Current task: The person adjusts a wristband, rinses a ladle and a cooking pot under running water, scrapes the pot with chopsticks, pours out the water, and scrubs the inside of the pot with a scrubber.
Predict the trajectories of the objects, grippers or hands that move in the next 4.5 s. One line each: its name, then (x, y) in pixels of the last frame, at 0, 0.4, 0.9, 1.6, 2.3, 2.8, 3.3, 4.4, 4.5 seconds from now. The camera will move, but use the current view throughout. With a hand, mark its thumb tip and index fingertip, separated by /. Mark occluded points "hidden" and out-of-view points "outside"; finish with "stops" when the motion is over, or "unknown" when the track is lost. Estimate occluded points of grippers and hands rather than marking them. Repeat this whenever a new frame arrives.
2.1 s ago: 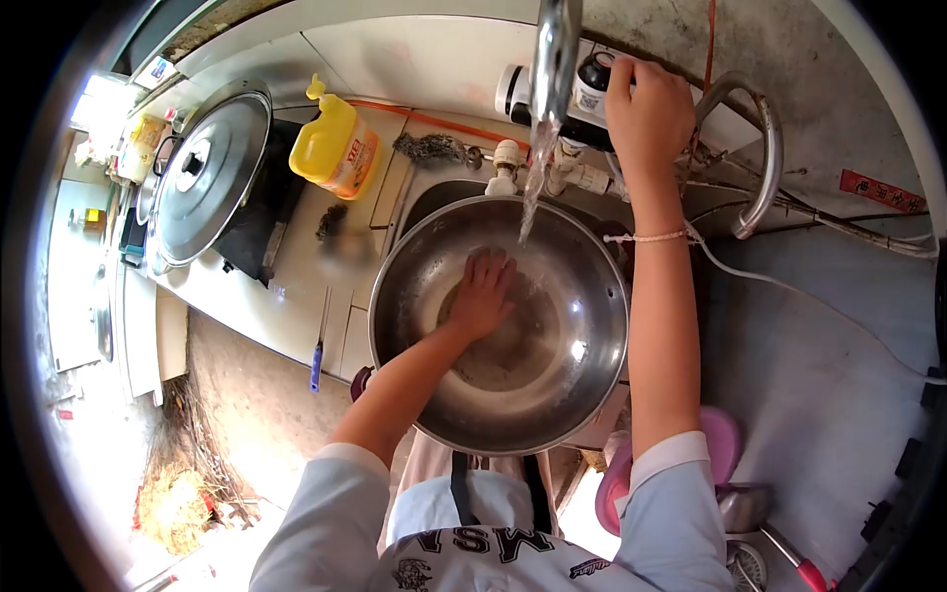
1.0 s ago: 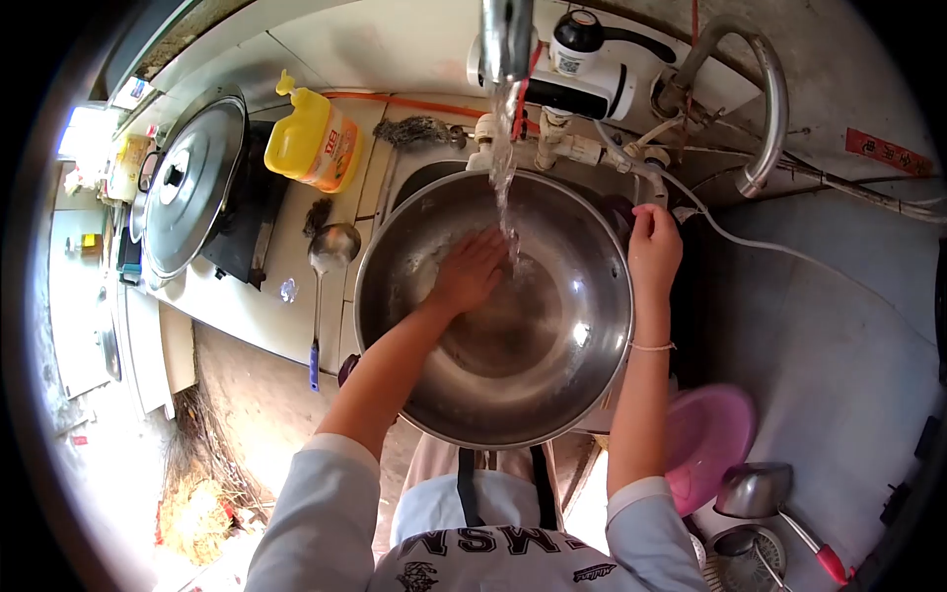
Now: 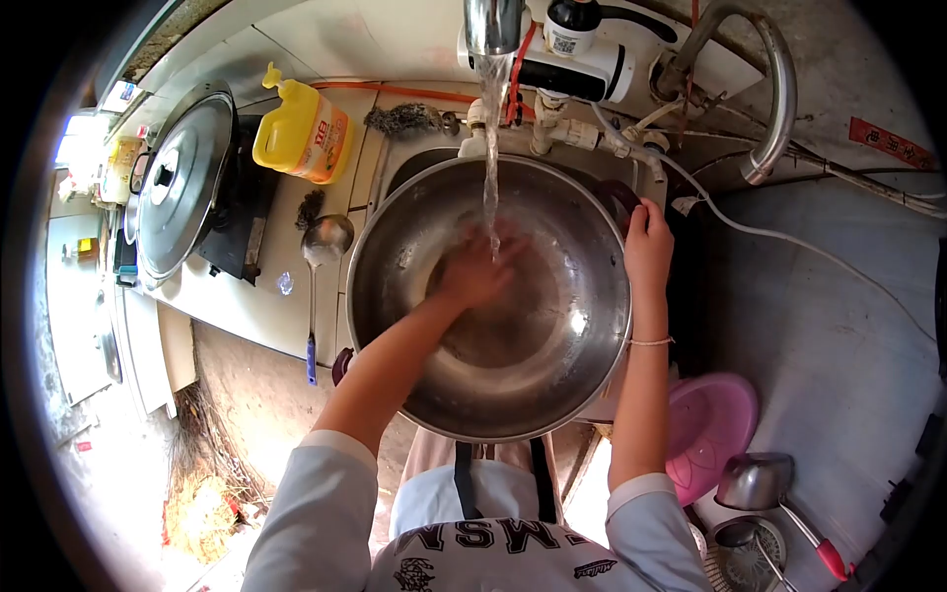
large steel wool scrubber: (408, 120) (408, 120) (408, 120) (408, 120) (408, 120) (408, 120) (404, 129) (471, 251) (459, 277)
small dark scouring ball: (309, 209) (309, 209) (292, 215) (269, 224) (331, 184) (338, 200) stops
black faucet lever: (639, 19) (639, 19) (639, 19) (639, 19) (621, 31) (582, 34) (587, 19) hidden hidden
left hand: (506, 269)/(524, 241) (508, 247)/(504, 244) (310, 184)/(312, 184) (263, 228)/(260, 217) (320, 184)/(322, 179) (370, 166)/(361, 140) (387, 148)/(387, 127) (369, 359)/(348, 313) (373, 360)/(350, 312)
right hand: (640, 205)/(637, 201) (639, 207)/(638, 202) (638, 206)/(641, 198) (632, 197)/(641, 175) (607, 19)/(613, 7) (549, 49)/(568, 41) (524, 111)/(565, 55) (465, 272)/(455, 230) (454, 292)/(441, 249)

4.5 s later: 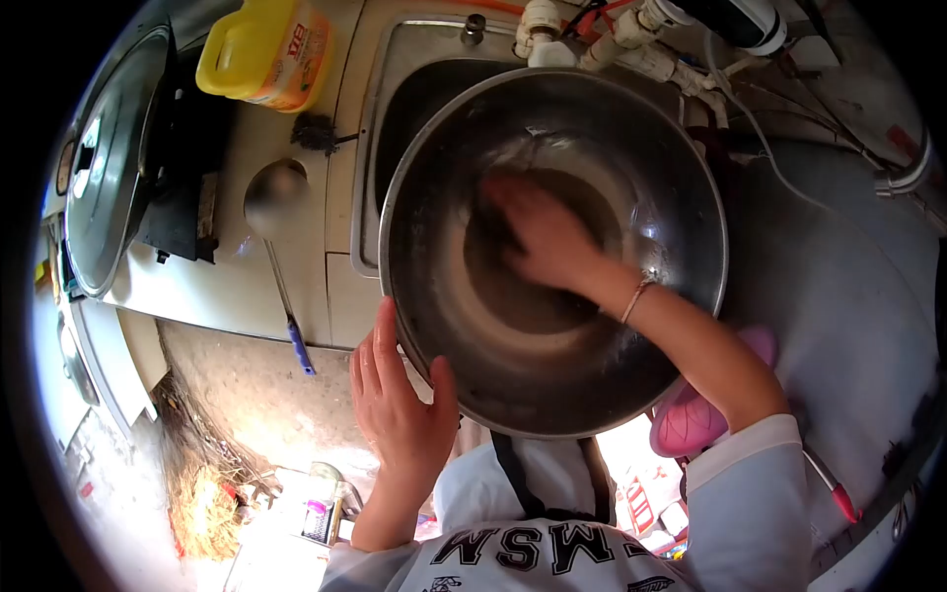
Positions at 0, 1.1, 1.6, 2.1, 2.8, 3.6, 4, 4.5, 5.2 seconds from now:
large steel wool scrubber: (500, 222) hidden hidden hidden hidden hidden hidden hidden (464, 145)
left hand: (430, 364)/(389, 303) (423, 354)/(378, 295) (424, 353)/(380, 290) (422, 353)/(380, 287) (424, 356)/(380, 292) (422, 343)/(383, 277) (421, 349)/(380, 281) (418, 348)/(381, 278) (420, 350)/(377, 285)
right hand: (506, 244)/(487, 189) (498, 365)/(447, 333) (532, 197)/(555, 140) (516, 345)/(470, 297) (556, 353)/(511, 326) (495, 140)/(553, 108) (499, 121)/(575, 96) (430, 261)/(417, 184) (445, 217)/(443, 143)

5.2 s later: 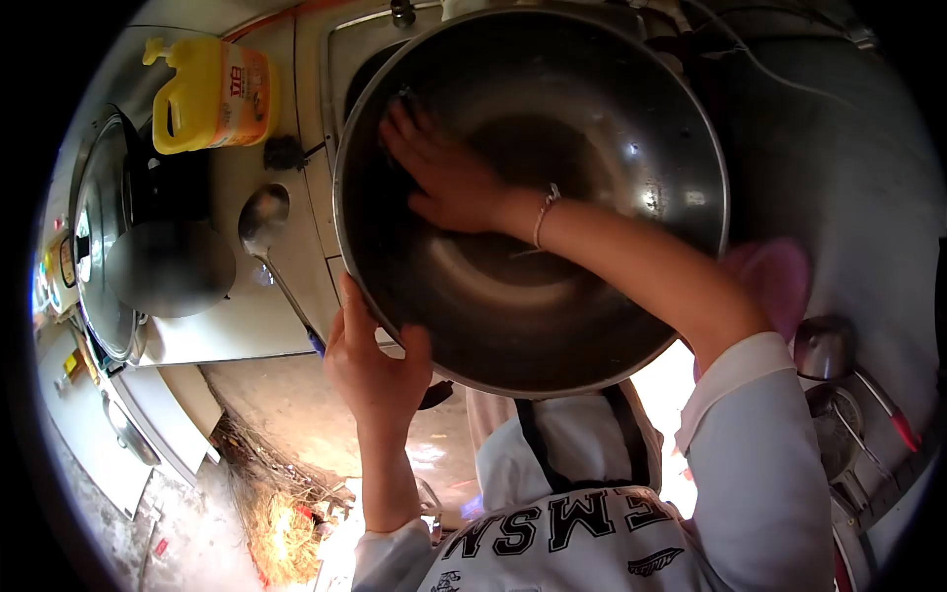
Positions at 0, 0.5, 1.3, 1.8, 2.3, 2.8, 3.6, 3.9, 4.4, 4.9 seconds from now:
steel wok with dark red handles: (531, 201) (528, 199) (517, 202) (497, 214) (463, 220) (459, 230) (463, 229) (461, 228) (443, 227) (442, 223)
large steel wool scrubber: (402, 118) (354, 238) hidden hidden (572, 49) (649, 173) (644, 125) (634, 118) (645, 143) (654, 217)
left hand: (403, 326)/(347, 272) (403, 328)/(346, 273) (400, 319)/(343, 262) (397, 317)/(343, 253) (391, 321)/(337, 255) (400, 308)/(347, 247) (401, 298)/(356, 235) (403, 296)/(359, 231) (398, 301)/(361, 233) (397, 292)/(355, 233)
right hand: (409, 192)/(379, 123) (421, 286)/(353, 268) (445, 202)/(395, 180) (623, 109)/(584, 83) (607, 79)/(559, 55) (677, 202)/(645, 191) (659, 161)/(646, 140) (653, 154)/(629, 127) (673, 200)/(646, 162) (661, 262)/(646, 199)

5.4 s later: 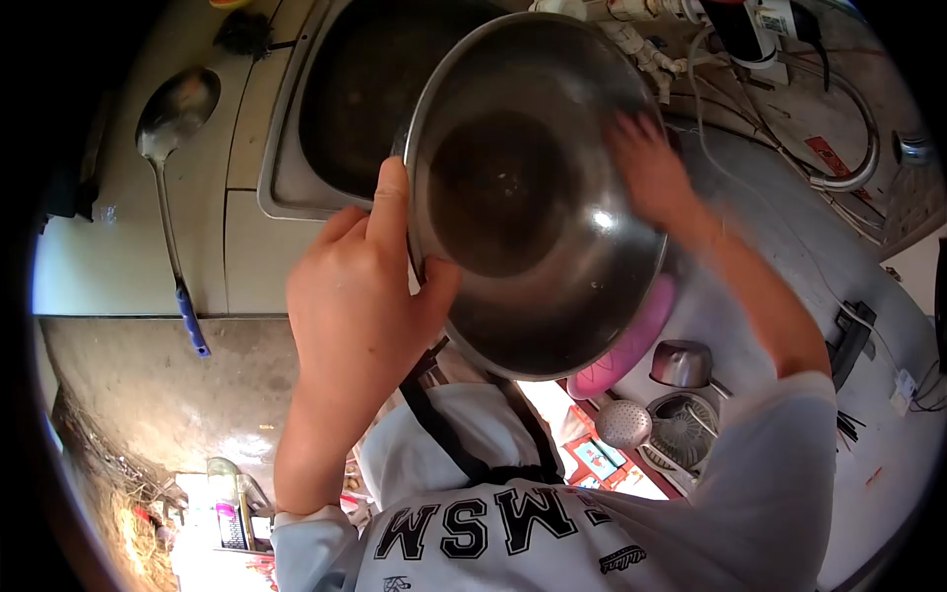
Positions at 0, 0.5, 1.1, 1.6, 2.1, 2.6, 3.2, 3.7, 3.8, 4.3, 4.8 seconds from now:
steel wok with dark red handles: (536, 195) (549, 202) (552, 214) (546, 220) (547, 220) (547, 227) (544, 231) (541, 227) (539, 227) (528, 231) (525, 245)
large steel wool scrubber: (581, 264) (567, 293) (501, 286) (509, 308) (593, 341) (600, 229) (591, 381) (592, 382) (607, 369) (627, 347) (595, 348)
left hand: (420, 256)/(398, 159) (423, 249)/(405, 160) (418, 250)/(398, 164) (414, 242)/(397, 160) (416, 244)/(399, 161) (425, 243)/(417, 163) (429, 217)/(402, 177) (420, 210)/(383, 188) (420, 210)/(383, 188) (406, 222)/(371, 199) (407, 253)/(383, 227)
right hand: (629, 171)/(609, 136) (571, 306)/(550, 269) (510, 307)/(512, 272) (522, 330)/(516, 316) (543, 320)/(542, 316) (603, 253)/(603, 247) (528, 337)/(529, 333) (518, 348)/(523, 345) (526, 351)/(529, 349) (574, 333)/(577, 331) (554, 347)/(548, 342)

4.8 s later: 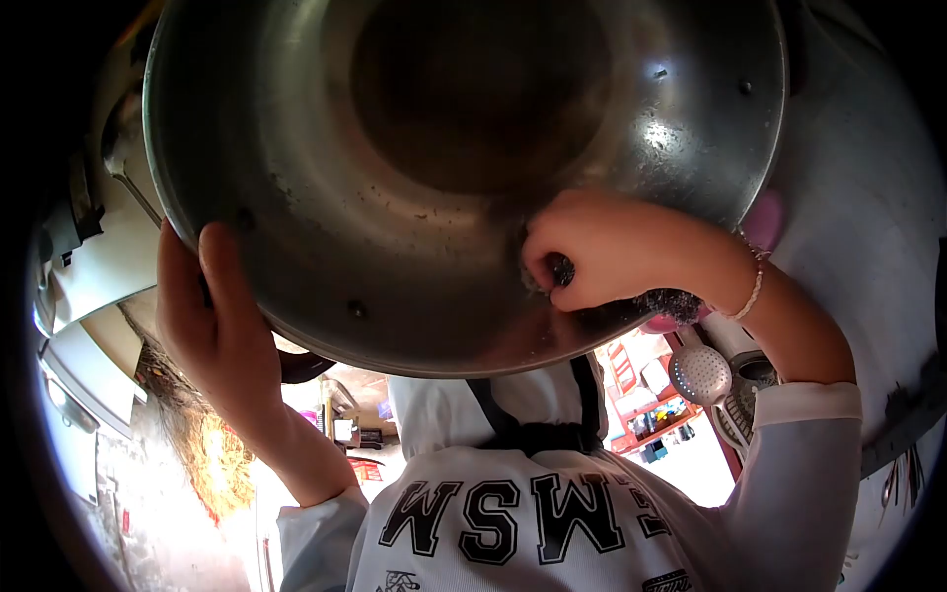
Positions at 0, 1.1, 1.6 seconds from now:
steel wok with dark red handles: (469, 130) (449, 172) (449, 191)
large steel wool scrubber: (636, 300) (546, 341) (549, 329)
left hand: (206, 218)/(203, 186) (254, 302)/(224, 273) (266, 300)/(238, 277)
right hand: (567, 292)/(560, 282) (510, 361)/(503, 336) (512, 332)/(519, 312)

